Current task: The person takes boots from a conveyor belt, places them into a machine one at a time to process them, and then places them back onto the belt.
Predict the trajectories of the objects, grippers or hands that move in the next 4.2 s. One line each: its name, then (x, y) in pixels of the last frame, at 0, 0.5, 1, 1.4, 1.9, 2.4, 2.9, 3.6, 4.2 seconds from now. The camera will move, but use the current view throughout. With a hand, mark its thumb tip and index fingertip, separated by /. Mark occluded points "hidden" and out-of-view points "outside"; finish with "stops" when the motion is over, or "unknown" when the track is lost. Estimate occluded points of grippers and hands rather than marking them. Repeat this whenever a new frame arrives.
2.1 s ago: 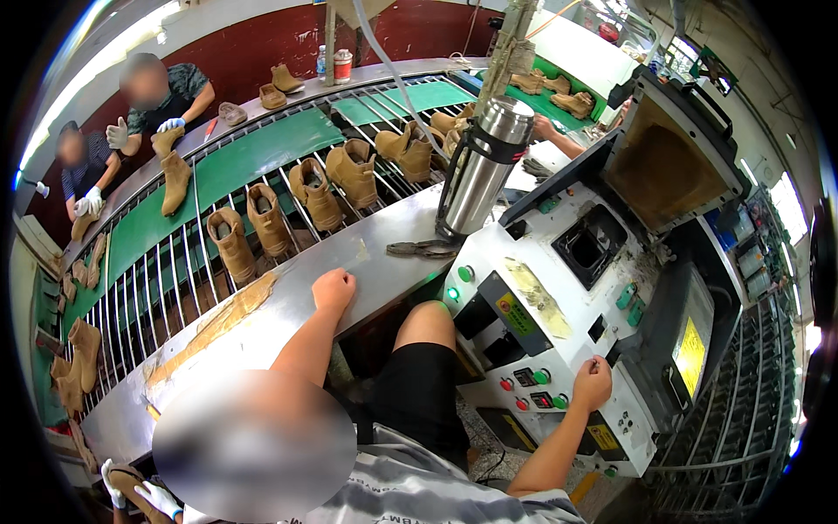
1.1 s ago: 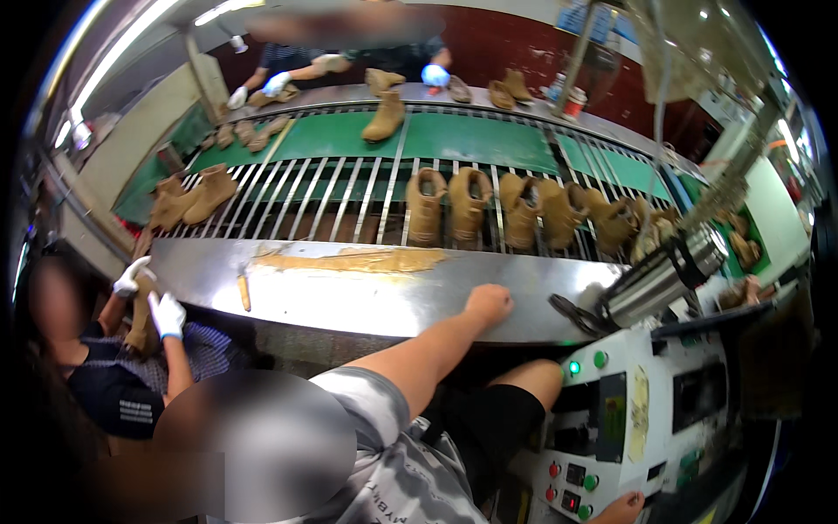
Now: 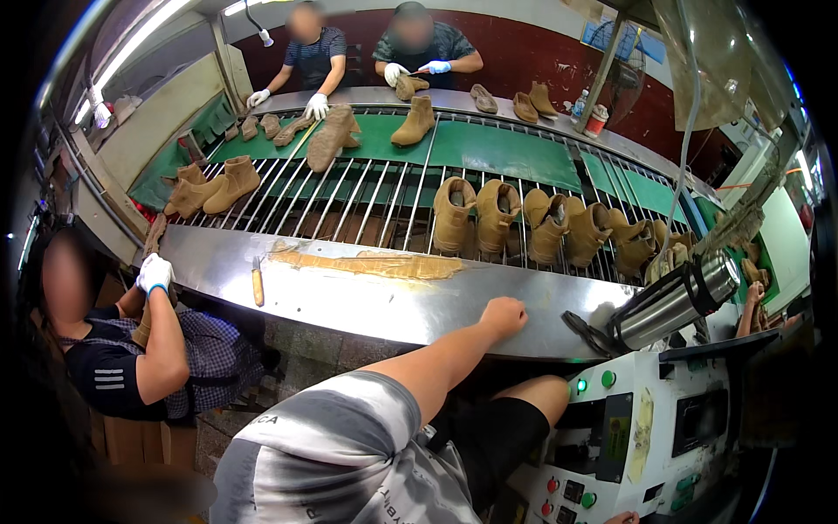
tan suede ankle boot: (333, 136) (333, 136) (333, 136) (406, 111) (368, 198) (482, 445) (594, 472) (707, 453) (703, 438)
left hand: (524, 314)/(518, 315) (439, 258)/(434, 262) (342, 192)/(341, 160) (347, 175)/(354, 155) (380, 244)/(398, 206) (474, 452)/(523, 439) (539, 436)/(536, 444) (511, 337)/(510, 339) (502, 341)/(501, 343)
right hand: (632, 513)/(633, 514) (632, 513)/(634, 515) outside outside (509, 393)/(532, 373) (462, 467)/(525, 402) (590, 503)/(617, 472) (730, 440)/(740, 447) (715, 420)/(723, 437)

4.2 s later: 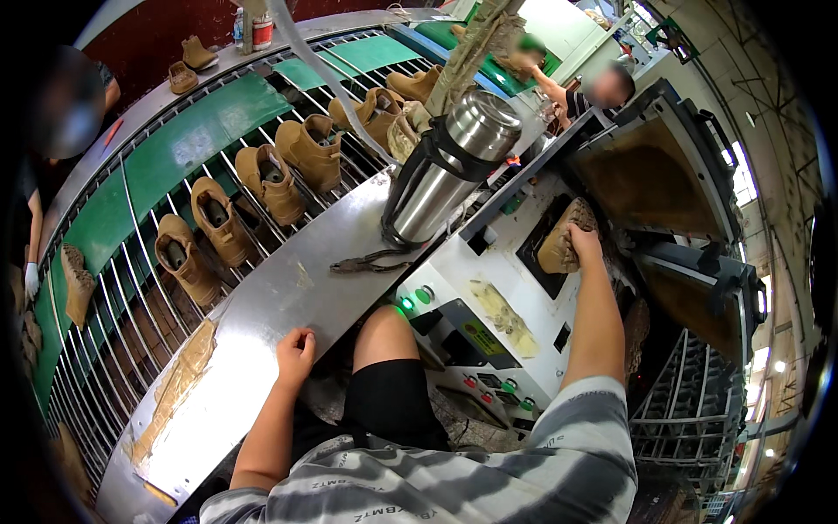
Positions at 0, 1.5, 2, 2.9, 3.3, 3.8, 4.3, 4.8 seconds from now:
tan suede ankle boot: (636, 334) (636, 334) (629, 326) (640, 365) (285, 360) (147, 303) (163, 277) (163, 277)
tan suede ankle boot: (76, 284) (76, 284) (76, 284) (76, 284) (76, 284) (76, 284) (79, 293) (87, 343)
left hand: (308, 335)/(308, 335) (332, 337)/(335, 331) (386, 299)/(399, 298) (384, 391)/(392, 371) (240, 430)/(248, 379) (148, 317)/(136, 309) (77, 312)/(80, 321) (62, 340)/(66, 350)
right hand: (567, 222)/(588, 226) (562, 245)/(583, 231) (622, 337)/(644, 335) (609, 375)/(617, 371) (395, 454)/(375, 402) (268, 380)/(267, 375) (259, 389)/(261, 389) (261, 391)/(264, 390)

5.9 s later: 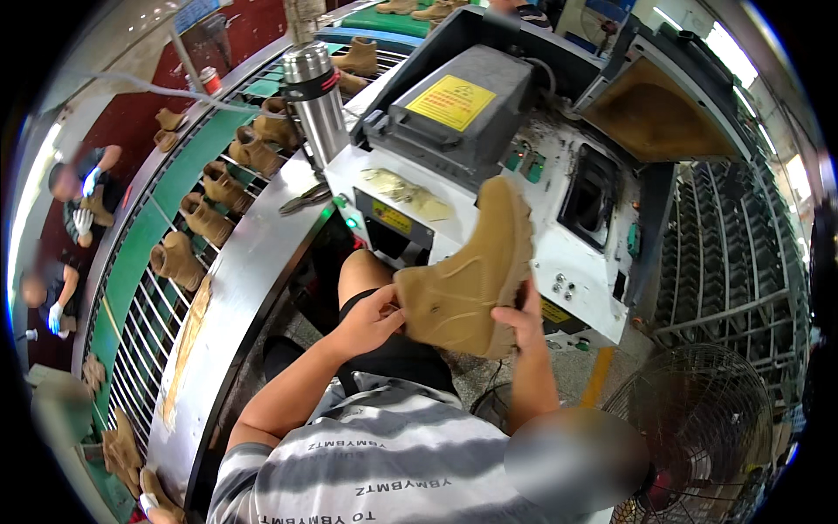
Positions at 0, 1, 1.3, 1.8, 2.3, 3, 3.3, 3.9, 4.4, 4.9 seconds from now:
tan suede ankle boot: (471, 282) (609, 171) (603, 184) (592, 179) (594, 182) (597, 180) (595, 183) (593, 175) stops
left hand: (401, 314)/(409, 300) (208, 279)/(218, 266) (207, 281)/(217, 267) (201, 289)/(210, 275) (206, 277)/(217, 267) (232, 244)/(243, 234) (227, 262)/(241, 255) (212, 258)/(225, 252) (261, 236)/(276, 232) (437, 285)/(436, 283)
right hand: (493, 311)/(513, 252) (615, 164)/(641, 156) (605, 177)/(629, 171) (596, 178)/(618, 169) (593, 176)/(614, 163) (592, 187)/(617, 190) (593, 192)/(614, 192) (588, 185)/(606, 183) (589, 186)/(608, 183) (584, 191)/(609, 183)

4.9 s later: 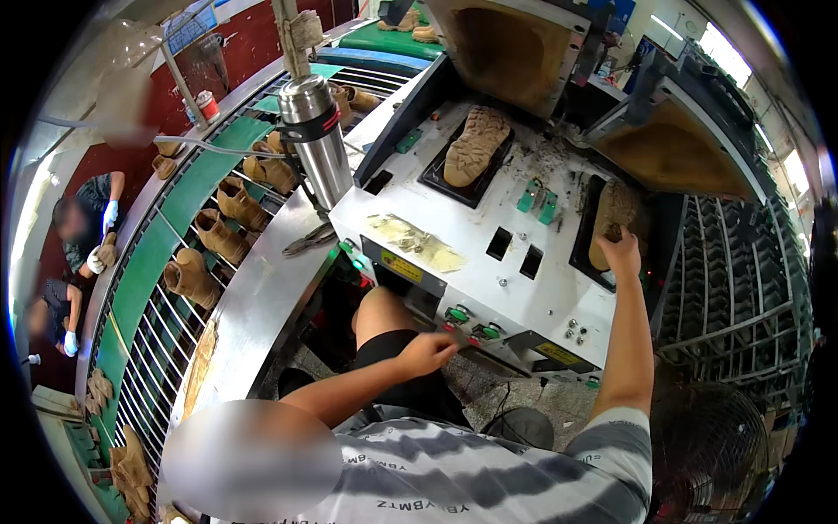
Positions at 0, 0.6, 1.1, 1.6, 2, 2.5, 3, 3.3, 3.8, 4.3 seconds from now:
tan suede ankle boot: (475, 145) (475, 145) (475, 145) (475, 145) (475, 145) (484, 147) (362, 204) (243, 316) (174, 324) (182, 303)
left hand: (451, 352)/(449, 349) (505, 353)/(504, 352) (309, 307)/(310, 314) (229, 374)/(232, 381) (229, 373)/(234, 380) (232, 371)/(237, 377) (302, 313)/(320, 286) (225, 364)/(234, 339) (171, 324)/(169, 323) (198, 307)/(183, 310)
right hand: (599, 236)/(623, 223) (614, 384)/(602, 383) (444, 363)/(451, 365) (452, 278)/(457, 283) (457, 190)/(474, 178) (484, 121)/(517, 108) (387, 246)/(411, 193) (310, 342)/(300, 317) (346, 222)/(335, 206) (351, 219)/(350, 217)

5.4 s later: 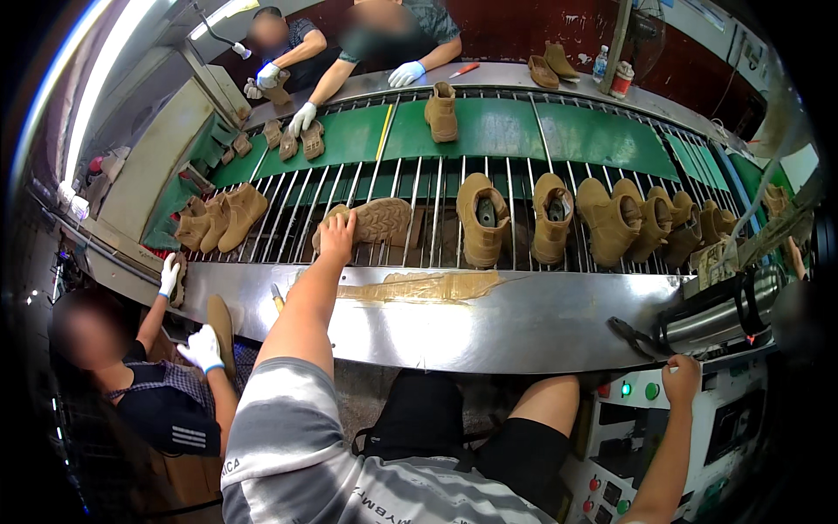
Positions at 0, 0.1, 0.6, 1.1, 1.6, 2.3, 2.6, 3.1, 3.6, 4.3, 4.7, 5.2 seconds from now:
tan suede ankle boot: (367, 224) (371, 220) (352, 314) outside (708, 481) (741, 428) (743, 420) stops
left hand: (346, 245)/(353, 210) (350, 244)/(357, 206) (323, 331)/(328, 289) (497, 441)/(520, 422) (441, 337)/(441, 338) (433, 335)/(426, 341) stops
right hand: (671, 368)/(674, 366) (670, 367)/(673, 365) (612, 370)/(619, 357) (595, 448)/(557, 406) (718, 480)/(731, 464) (759, 410)/(765, 429) (756, 404)/(759, 421) (751, 412)/(754, 416) (748, 415)/(752, 417) stops

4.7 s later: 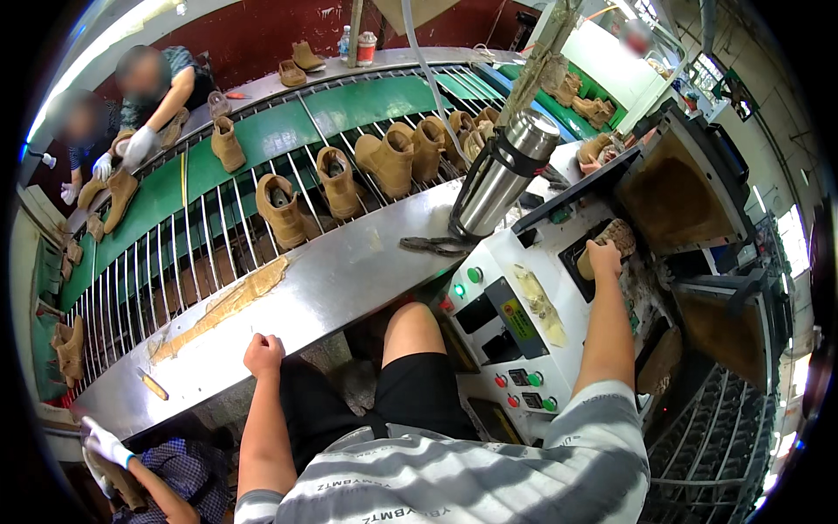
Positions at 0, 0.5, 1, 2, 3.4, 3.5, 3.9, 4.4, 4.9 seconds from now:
tan suede ankle boot: (660, 362) (660, 362) (660, 362) (669, 358) (217, 239) (220, 233) (213, 229) stops
tan suede ankle boot: (606, 248) (604, 248) (608, 251) (578, 266) hidden hidden hidden hidden hidden
tan suede ankle boot: (228, 144) (228, 144) (228, 144) (228, 144) (228, 144) (228, 144) (228, 144) (233, 133) (274, 155)
left hand: (266, 336)/(265, 345) (266, 335)/(264, 344) (306, 303)/(304, 303) (321, 355)/(323, 355) (232, 246)/(216, 239) (239, 250)/(216, 242) (236, 204)/(210, 196) (252, 138)/(245, 128) (252, 107)/(247, 114)
right hand: (589, 246)/(608, 242) (591, 242)/(609, 241) (592, 269)/(606, 260) (665, 362)/(685, 370) (348, 322)/(350, 316) (336, 297)/(341, 294) (309, 269)/(319, 271) (309, 274)/(317, 275) (311, 263)/(315, 264)

